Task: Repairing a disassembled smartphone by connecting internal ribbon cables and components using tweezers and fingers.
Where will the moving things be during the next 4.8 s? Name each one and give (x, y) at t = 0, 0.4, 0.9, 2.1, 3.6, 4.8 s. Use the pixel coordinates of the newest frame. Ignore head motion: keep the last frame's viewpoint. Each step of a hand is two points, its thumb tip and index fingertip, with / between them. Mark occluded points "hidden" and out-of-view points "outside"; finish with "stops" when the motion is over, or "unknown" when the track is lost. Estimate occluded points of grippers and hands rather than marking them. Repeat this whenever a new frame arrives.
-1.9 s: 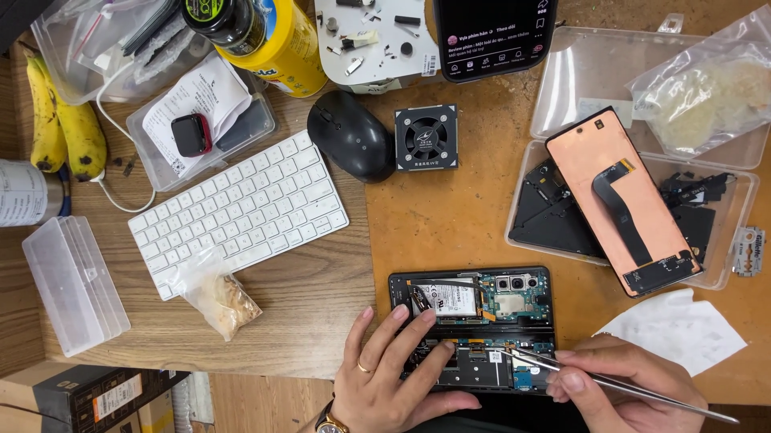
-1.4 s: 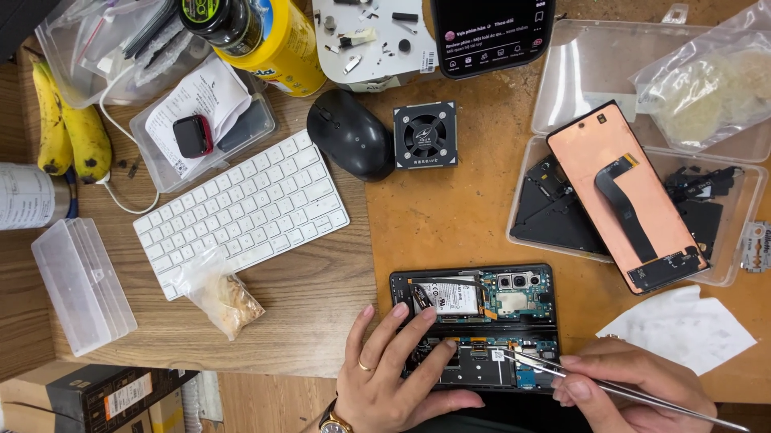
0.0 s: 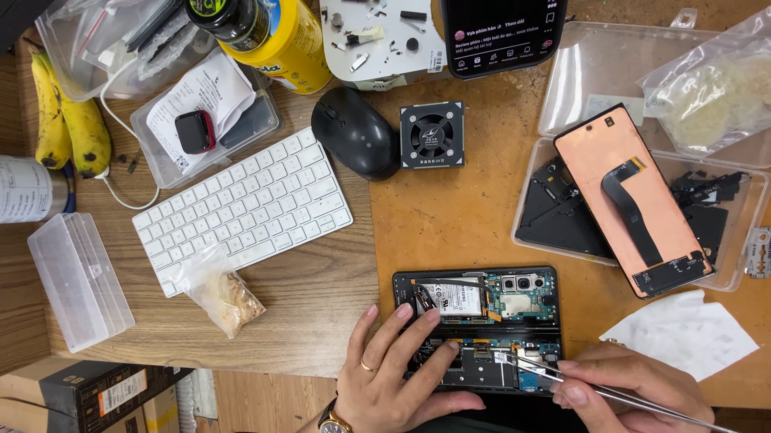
metal tweezers: (617, 396) (606, 382) (587, 375) (529, 354) (578, 400) (553, 383)
left hand: (493, 409)/(453, 345) (481, 393)/(447, 339) (420, 350)/(414, 315) (439, 335)/(427, 309) (439, 331)/(430, 302) (426, 305)/(429, 294)
right hand: (559, 370)/(559, 362) (557, 369)/(556, 356) (619, 378)/(601, 393) (545, 360)/(535, 346) outside (534, 392)/(523, 383)

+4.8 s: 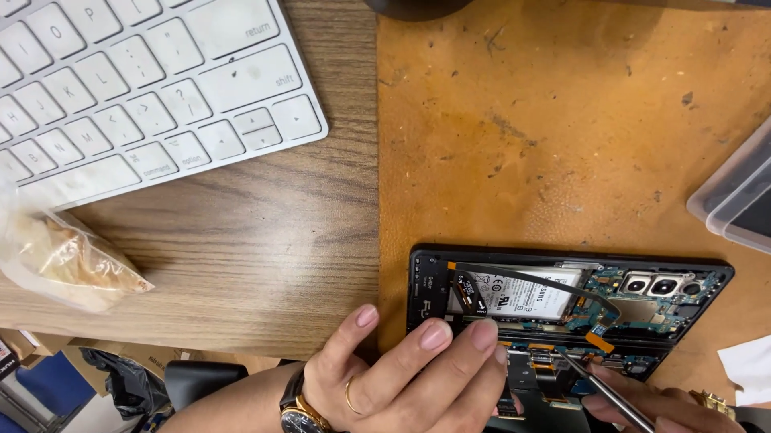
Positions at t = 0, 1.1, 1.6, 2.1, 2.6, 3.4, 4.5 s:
metal tweezers: (612, 396) (618, 391) (621, 397) (578, 397) (588, 400) (615, 405) (613, 414)
short black ribbon cable with orange connector: (546, 370) (546, 370) (546, 370) (546, 370) (541, 377) (527, 374) (526, 375)
left hand: (496, 367)/(502, 345) (496, 359)/(496, 348) (514, 368)/(517, 352) (496, 379)/(500, 364) (483, 387)/(488, 363) (486, 386)/(478, 364) (479, 392)/(470, 373)
right hand: (591, 415)/(556, 371) (661, 416)/(607, 385) outside/(599, 368) (612, 402)/(586, 346) (585, 392)/(563, 346) (573, 371)/(562, 344) (578, 370)/(550, 351)

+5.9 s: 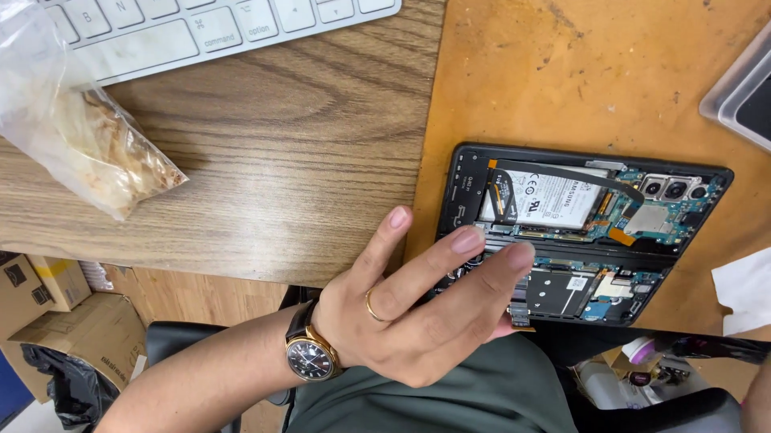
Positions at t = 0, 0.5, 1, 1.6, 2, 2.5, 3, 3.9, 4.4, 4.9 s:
metal tweezers: hidden (563, 315) (550, 323) (574, 294) (573, 301) (594, 348) (528, 356) (520, 342) (524, 339) (529, 340)
short black ribbon cable with orange connector: (519, 303) (519, 303) (519, 303) (519, 303) (519, 303) (519, 303) (519, 303) (519, 303) (519, 303) (528, 265)
left hand: (512, 333)/(512, 277) (507, 319)/(499, 263) (492, 292)/(496, 249) (490, 290)/(499, 240) (481, 294)/(494, 242) (484, 289)/(488, 244) (514, 286)/(507, 248) (522, 286)/(513, 250) (540, 283)/(531, 252) (553, 242)/(546, 241)

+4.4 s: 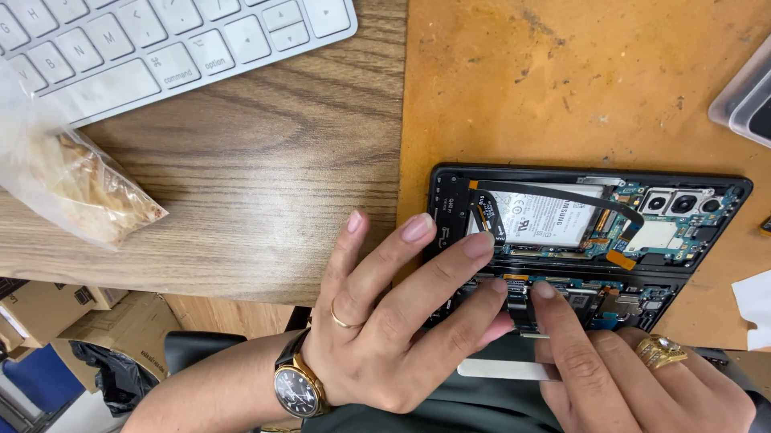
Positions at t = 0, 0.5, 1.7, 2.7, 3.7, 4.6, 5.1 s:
metal tweezers: (508, 369) (514, 370) (525, 407) (505, 364) hidden hidden hidden
short black ribbon cable with orange connector: (519, 303) (526, 278) (313, 240) (296, 229) stops
left hand: (511, 324)/(502, 288) (523, 280)/(518, 276) (333, 256)/(305, 252) (421, 308)/(406, 262) (465, 343)/(442, 291) (460, 362)/(443, 372) (468, 314)/(454, 259)
right hand: (569, 333)/(547, 281) (551, 335)/(554, 283) (570, 340)/(549, 302) (533, 325)/(548, 276) (759, 301)/outside (692, 362)/(656, 332) outside

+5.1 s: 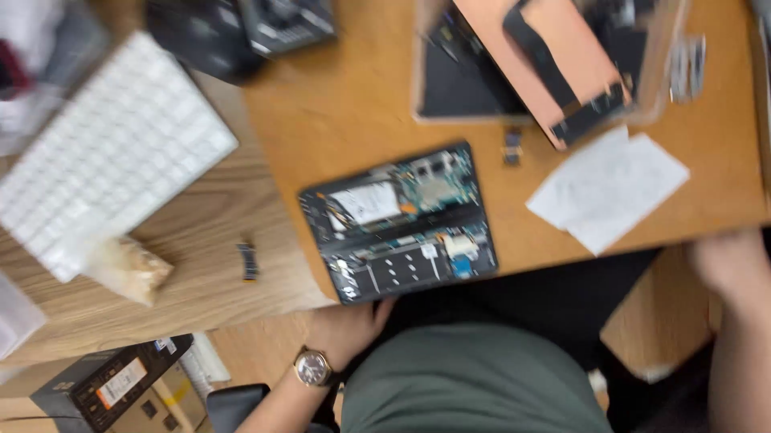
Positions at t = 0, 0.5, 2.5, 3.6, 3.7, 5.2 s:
left hand: (395, 295)/(371, 256) (436, 321)/(428, 292) (361, 353)/(357, 360) (320, 254)/(326, 224) (327, 250)/(325, 221) (296, 261)/(307, 220)
right hand: (690, 223)/(678, 208) (506, 301)/(492, 280) (648, 271)/(637, 246) (424, 259)/(408, 243) (424, 261)/(410, 243) (373, 256)/(360, 236)

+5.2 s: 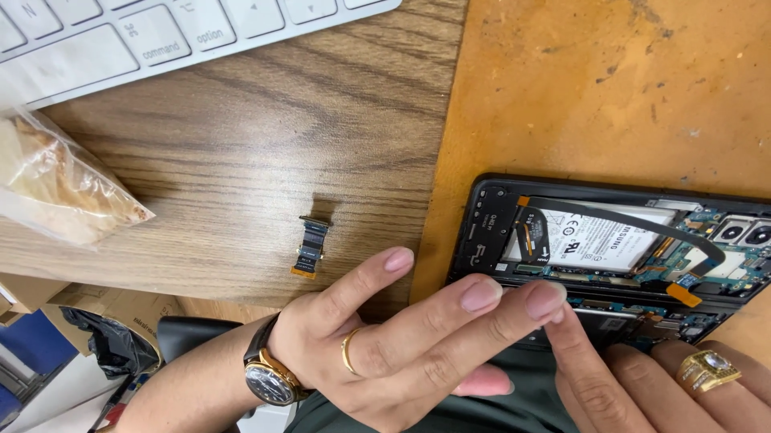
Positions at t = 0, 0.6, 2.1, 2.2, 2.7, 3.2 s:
left hand: (511, 400)/(540, 296) (510, 423)/(532, 306) (470, 419)/(515, 315) (474, 427)/(520, 322) (517, 367)/(544, 302) (532, 382)/(547, 307)
right hand: (575, 347)/(549, 293) (590, 355)/(558, 306) (564, 340)/(554, 300) (574, 355)/(555, 304) (586, 349)/(558, 301) (602, 357)/(569, 307)

